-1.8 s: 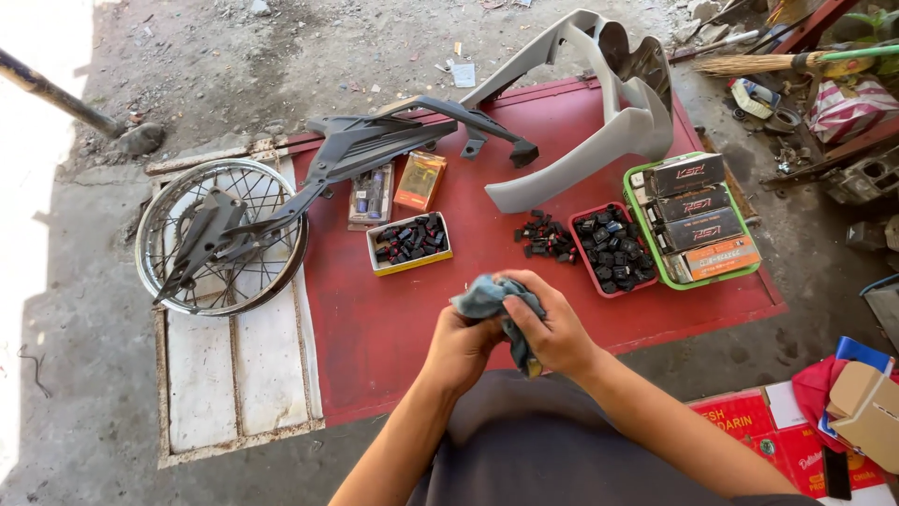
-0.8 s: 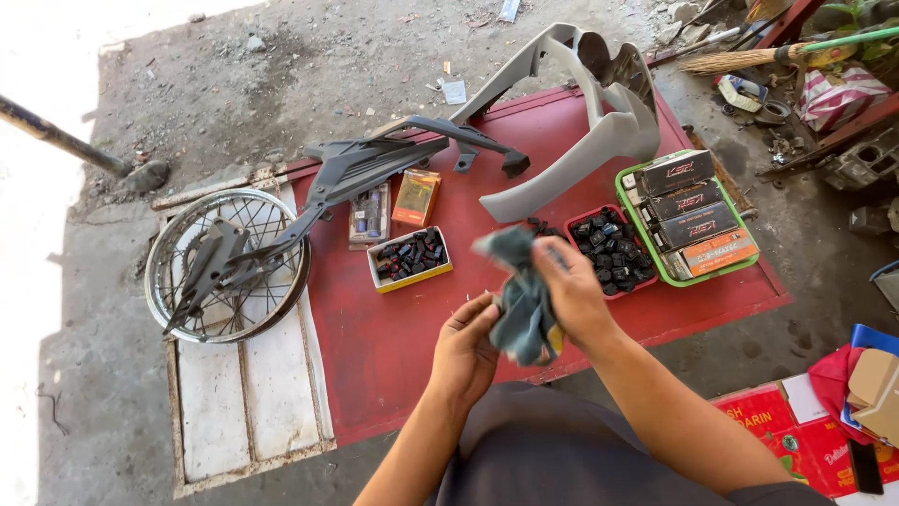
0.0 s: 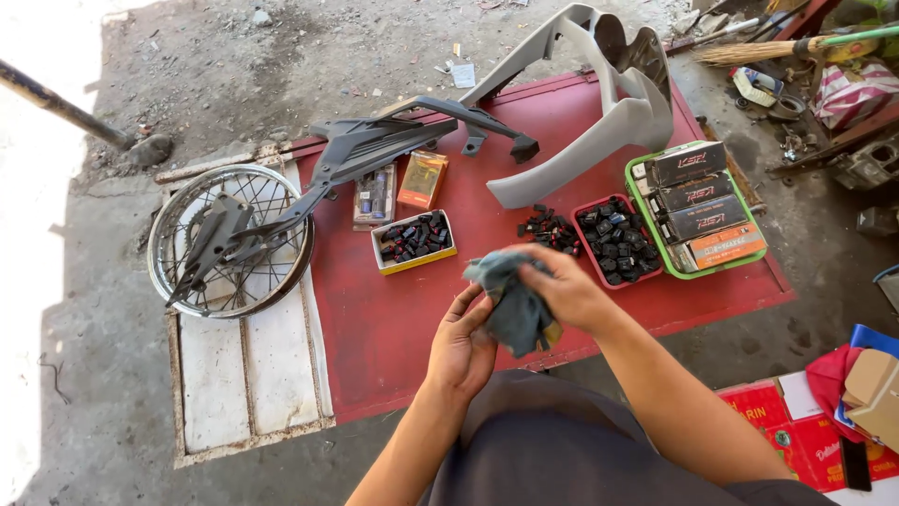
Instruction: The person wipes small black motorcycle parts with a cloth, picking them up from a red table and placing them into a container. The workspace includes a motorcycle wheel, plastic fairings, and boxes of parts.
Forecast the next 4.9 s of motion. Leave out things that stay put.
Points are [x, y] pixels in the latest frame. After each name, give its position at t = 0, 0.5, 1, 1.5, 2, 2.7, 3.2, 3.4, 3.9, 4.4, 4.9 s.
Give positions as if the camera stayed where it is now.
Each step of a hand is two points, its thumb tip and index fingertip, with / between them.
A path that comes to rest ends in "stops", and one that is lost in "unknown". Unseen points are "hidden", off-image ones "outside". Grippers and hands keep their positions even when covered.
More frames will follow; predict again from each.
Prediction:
blue-grey cloth: [511, 295] [557, 252] [508, 296] [496, 302] [491, 280] [447, 269] [506, 284] [526, 278] [524, 267] [529, 275] [485, 283]
small black switch: [495, 291] [492, 291] [486, 295] [481, 299] [477, 302] hidden hidden hidden hidden hidden hidden
handful of black and red switches: hidden hidden hidden hidden hidden hidden hidden [515, 238] [519, 258] [513, 279] [494, 289]
left hand: [489, 299]/[483, 281] [491, 303]/[484, 277] [494, 305]/[487, 279] [492, 301]/[485, 289] [467, 299]/[468, 293] [431, 252]/[420, 253] [497, 265]/[491, 261] [520, 241]/[509, 230] [518, 238]/[525, 247] [514, 264]/[525, 264] [472, 290]/[487, 270]
right hand: [514, 272]/[493, 257] [597, 222]/[587, 201] [515, 280]/[506, 268] [500, 298]/[487, 287] [495, 270]/[506, 282] [446, 264]/[439, 249] [504, 273]/[512, 267] [534, 262]/[558, 253] [516, 266]/[517, 252] [522, 261]/[522, 255] [469, 302]/[467, 270]

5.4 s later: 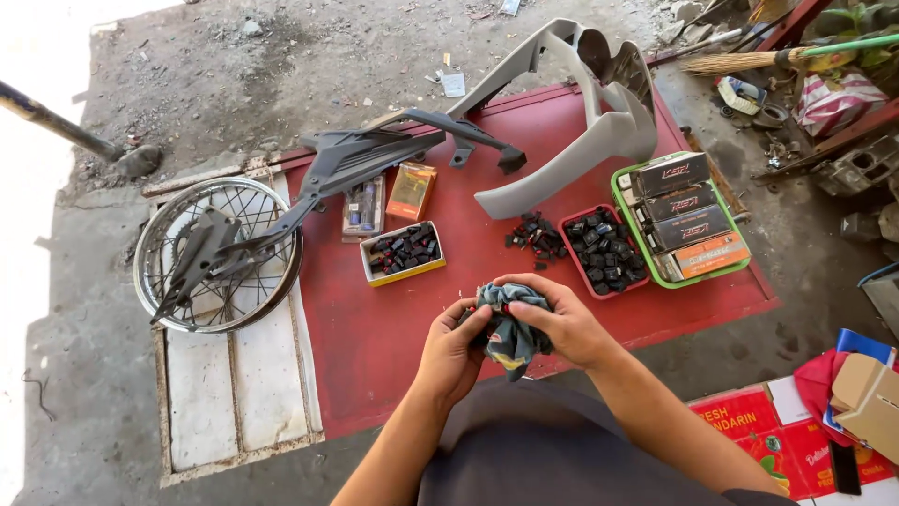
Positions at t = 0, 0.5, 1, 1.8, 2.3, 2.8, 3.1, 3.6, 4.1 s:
blue-grey cloth: [513, 323] [521, 332] [521, 287] [491, 306] [530, 276] [504, 312] stops
handful of black and red switches: [480, 333] [476, 335] [463, 316] [466, 327] [478, 316] [496, 341] [480, 334] [484, 341] [482, 342]
left hand: [489, 308]/[490, 301] [503, 331]/[495, 317] [462, 304]/[460, 304] [490, 316]/[488, 306] [500, 309]/[495, 303] [502, 327]/[507, 314] [493, 321]/[486, 310] [503, 318]/[496, 307] [502, 315]/[493, 305]
right hand: [502, 311]/[491, 280] [493, 310]/[498, 288] [514, 286]/[520, 272] [493, 319]/[480, 273] [551, 252]/[537, 242] [496, 291]/[481, 278] [512, 284]/[499, 260] [501, 293]/[495, 272] [498, 297]/[493, 273]

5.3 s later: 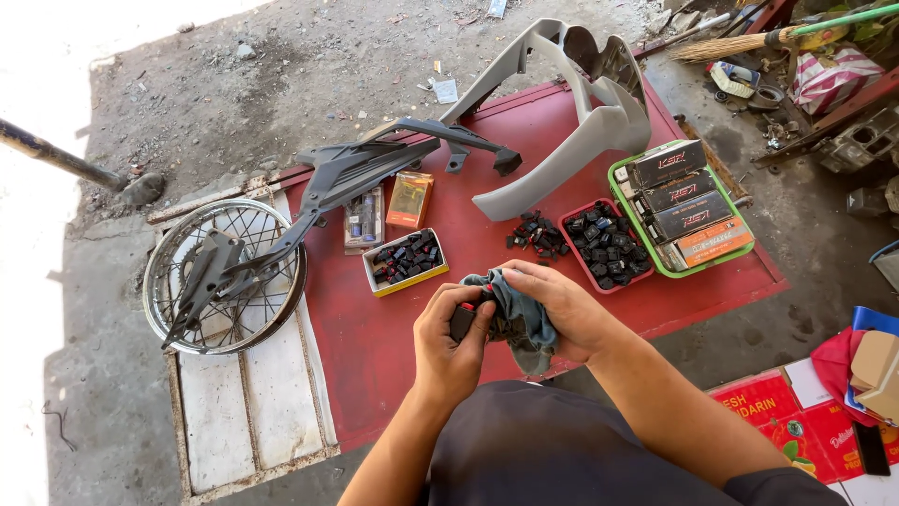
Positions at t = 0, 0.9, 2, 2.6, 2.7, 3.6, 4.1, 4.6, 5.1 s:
blue-grey cloth: [521, 318] [477, 303] [464, 352] [439, 309] [439, 307] [456, 295] [478, 302] [487, 296] [497, 294]
handful of black and red switches: [465, 318] [467, 335] [445, 345] [409, 298] [402, 299] [447, 321] stops
left hand: [495, 302]/[488, 294] [475, 303]/[467, 304] [439, 328]/[439, 337] [396, 272]/[407, 289] [389, 284]/[401, 289] [457, 312]/[459, 300] [462, 313]/[460, 293] [470, 295]/[472, 285] [475, 302]/[474, 282]
right hand: [502, 268]/[488, 278] [472, 313]/[463, 300] [442, 331]/[443, 329] [430, 282]/[442, 274] [432, 299]/[436, 279] [457, 287]/[448, 283] [471, 294]/[457, 274] [475, 275]/[467, 257] [495, 277]/[487, 265]

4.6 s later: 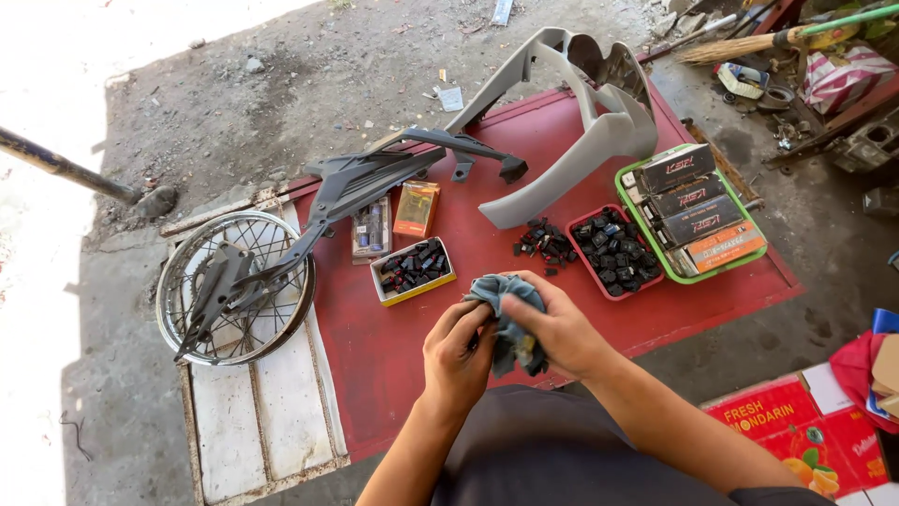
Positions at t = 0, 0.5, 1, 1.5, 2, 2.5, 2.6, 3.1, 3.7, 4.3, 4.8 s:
blue-grey cloth: [510, 316] [519, 313] [510, 314] [516, 298] [502, 302] [483, 362] [475, 365] [438, 322] [492, 308] [498, 322] [495, 314]
handful of black and red switches: [475, 339] [471, 338] [467, 338] [468, 302] [476, 343] [454, 344] [450, 365] [425, 319] [461, 309] [471, 313] [476, 318]
left hand: [493, 315]/[496, 307] [498, 322]/[498, 303] [489, 318]/[488, 298] [461, 306]/[461, 301] [497, 335]/[495, 329] [448, 339]/[449, 339] [447, 345]/[447, 346] [410, 300]/[419, 302] [457, 300]/[467, 293] [459, 301]/[474, 306] [471, 308]/[484, 309]
right hand: [498, 295]/[488, 277] [518, 297]/[508, 283] [501, 316]/[505, 299] [527, 289]/[523, 270] [502, 303]/[491, 277] [460, 345]/[457, 333] [454, 348]/[455, 341] [417, 302]/[421, 295] [467, 309]/[467, 296] [483, 312]/[470, 274] [479, 308]/[474, 294]

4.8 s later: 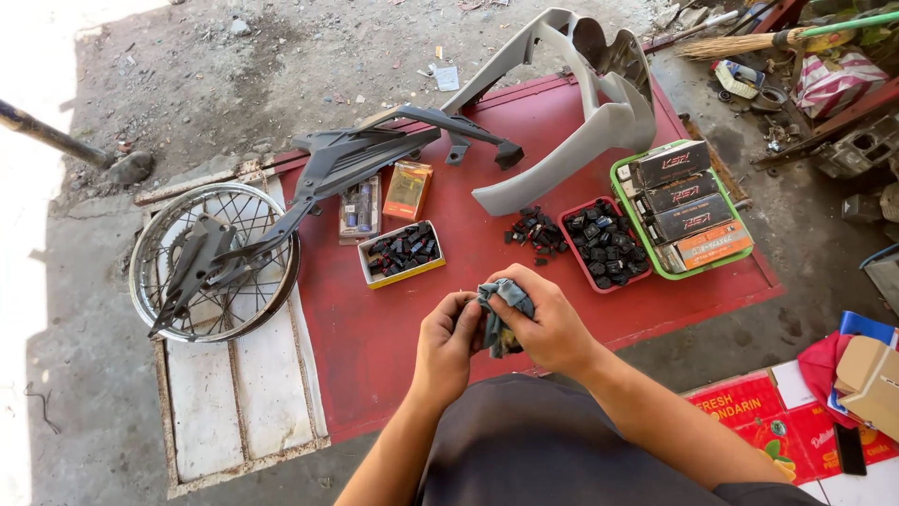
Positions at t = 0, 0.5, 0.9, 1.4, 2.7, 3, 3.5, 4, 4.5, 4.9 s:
blue-grey cloth: [503, 311] [508, 315] [517, 314] [505, 322] [505, 323] [523, 305] [519, 308] [502, 319] [520, 324] [475, 336]
handful of black and red switches: [480, 313] [486, 318] [490, 323] [470, 322] hidden hidden [475, 338] [462, 341] [447, 325] [439, 325]
left hand: [477, 303]/[490, 305] [475, 295]/[495, 296] [482, 306]/[496, 314] [468, 285]/[475, 297] [480, 307]/[494, 317] [503, 324]/[505, 302] [498, 325]/[500, 310] [486, 335]/[483, 314] [455, 325]/[445, 317] [450, 319]/[444, 318]
right hand: [487, 304]/[482, 290] [486, 320]/[483, 281] [496, 313]/[489, 282] [486, 317]/[485, 293] [486, 319]/[485, 282] [523, 289]/[520, 274] [508, 305]/[514, 275] [491, 320]/[489, 291] [496, 287]/[506, 309] [451, 309]/[452, 312]

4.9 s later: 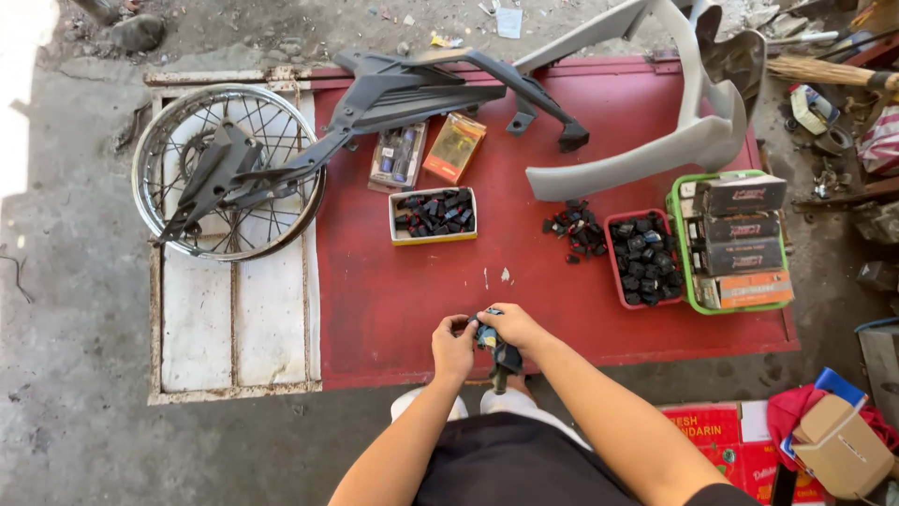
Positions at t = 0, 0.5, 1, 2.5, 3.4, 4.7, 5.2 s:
blue-grey cloth: [499, 349] [496, 310] [525, 352] [565, 359] [580, 393] [557, 394] [540, 384]
handful of black and red switches: [461, 327] [439, 302] hidden hidden hidden hidden [466, 346]
left hand: [474, 324]/[467, 320] [434, 289]/[436, 281] [503, 317]/[527, 329] [555, 367]/[558, 346] [532, 356]/[534, 343] [536, 422]/[538, 409] [463, 353]/[455, 339]
right hand: [478, 315]/[478, 317] [491, 269]/[496, 266] [523, 354]/[507, 310] [554, 350]/[553, 333] [567, 392]/[580, 353] [551, 386]/[545, 351] [539, 349]/[527, 356]

